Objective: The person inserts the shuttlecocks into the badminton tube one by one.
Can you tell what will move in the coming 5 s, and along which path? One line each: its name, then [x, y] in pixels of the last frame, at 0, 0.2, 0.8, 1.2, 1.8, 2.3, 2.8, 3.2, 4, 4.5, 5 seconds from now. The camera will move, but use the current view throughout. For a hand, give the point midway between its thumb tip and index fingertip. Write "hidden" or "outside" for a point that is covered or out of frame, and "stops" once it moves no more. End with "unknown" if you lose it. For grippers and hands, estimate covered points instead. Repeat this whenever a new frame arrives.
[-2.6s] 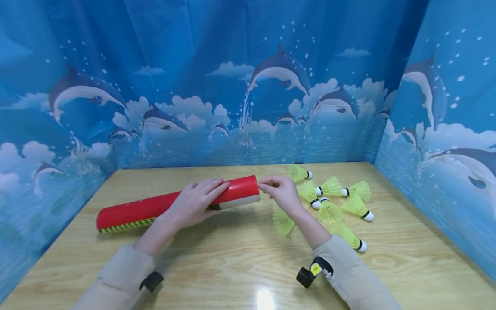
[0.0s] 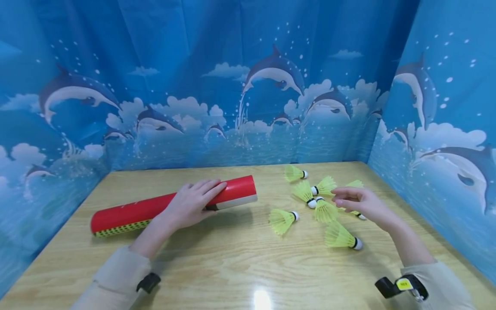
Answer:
yellow shuttlecock: [342, 237] [342, 237] [342, 237] [339, 238] [338, 236] [325, 219] [311, 207] [297, 192] [268, 181] [258, 184] [257, 185]
right hand: [334, 197] [338, 209] [336, 225] [334, 227] [338, 227] [333, 216] [321, 205] [308, 191] [277, 182] [268, 185] [264, 187]

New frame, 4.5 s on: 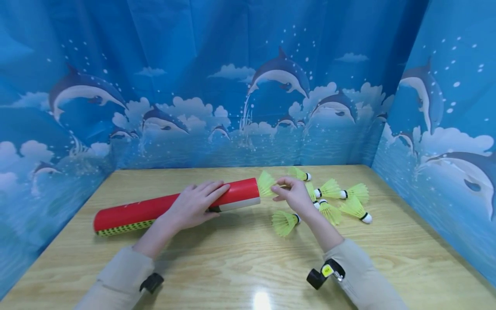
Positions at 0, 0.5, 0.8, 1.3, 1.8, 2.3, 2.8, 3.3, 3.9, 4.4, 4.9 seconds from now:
right hand: [272, 186] [267, 188] [266, 187] [264, 187] [260, 190] [259, 191] [258, 193] [256, 193] [263, 190] [282, 187] [316, 190]

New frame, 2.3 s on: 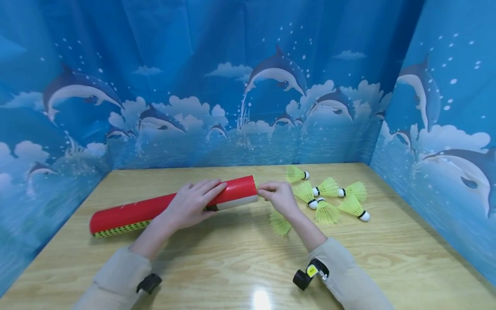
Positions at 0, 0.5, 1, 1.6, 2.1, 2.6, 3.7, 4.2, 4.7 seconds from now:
yellow shuttlecock: [326, 212] [326, 212] [326, 212] [326, 212] [326, 212] [326, 212] [329, 209] [337, 207] [331, 199]
right hand: [256, 190] [255, 192] [254, 192] [261, 189] [280, 186] [314, 189] [332, 204] [340, 199] [339, 195]

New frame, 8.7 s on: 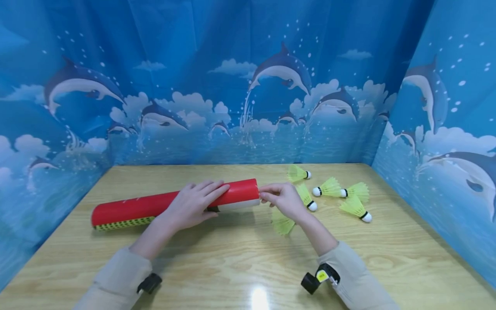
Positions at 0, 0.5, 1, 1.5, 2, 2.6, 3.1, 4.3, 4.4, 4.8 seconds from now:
yellow shuttlecock: [283, 222] [283, 222] [283, 222] [283, 222] [284, 223] [287, 221] [293, 218] [275, 195] [272, 196] [268, 195]
right hand: [258, 193] [277, 188] [286, 201] [283, 211] [283, 214] [292, 210] [293, 206] [281, 185] [279, 185] [271, 187]

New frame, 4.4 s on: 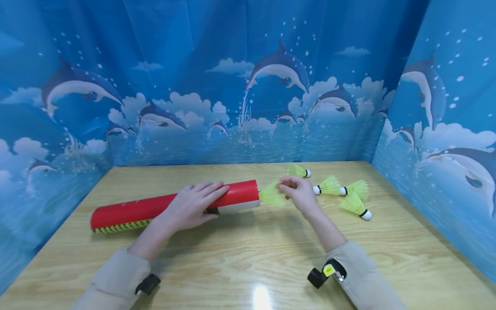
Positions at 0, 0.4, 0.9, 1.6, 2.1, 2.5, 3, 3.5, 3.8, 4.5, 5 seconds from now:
right hand: [277, 184] [270, 186] [267, 188] [263, 189] [261, 189] [259, 190] [259, 188] [264, 187] [279, 182] [330, 181] [359, 188]

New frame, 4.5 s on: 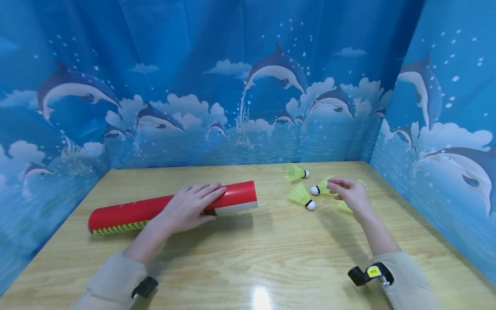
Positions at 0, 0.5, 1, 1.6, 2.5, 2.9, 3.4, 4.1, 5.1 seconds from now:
yellow shuttlecock: [344, 207] [344, 207] [344, 207] [349, 209] [347, 211] [338, 205] [318, 197] [285, 186] [260, 191]
right hand: [329, 182] [357, 188] [350, 195] [347, 197] [353, 204] [345, 198] [328, 192] [295, 187] [266, 197]

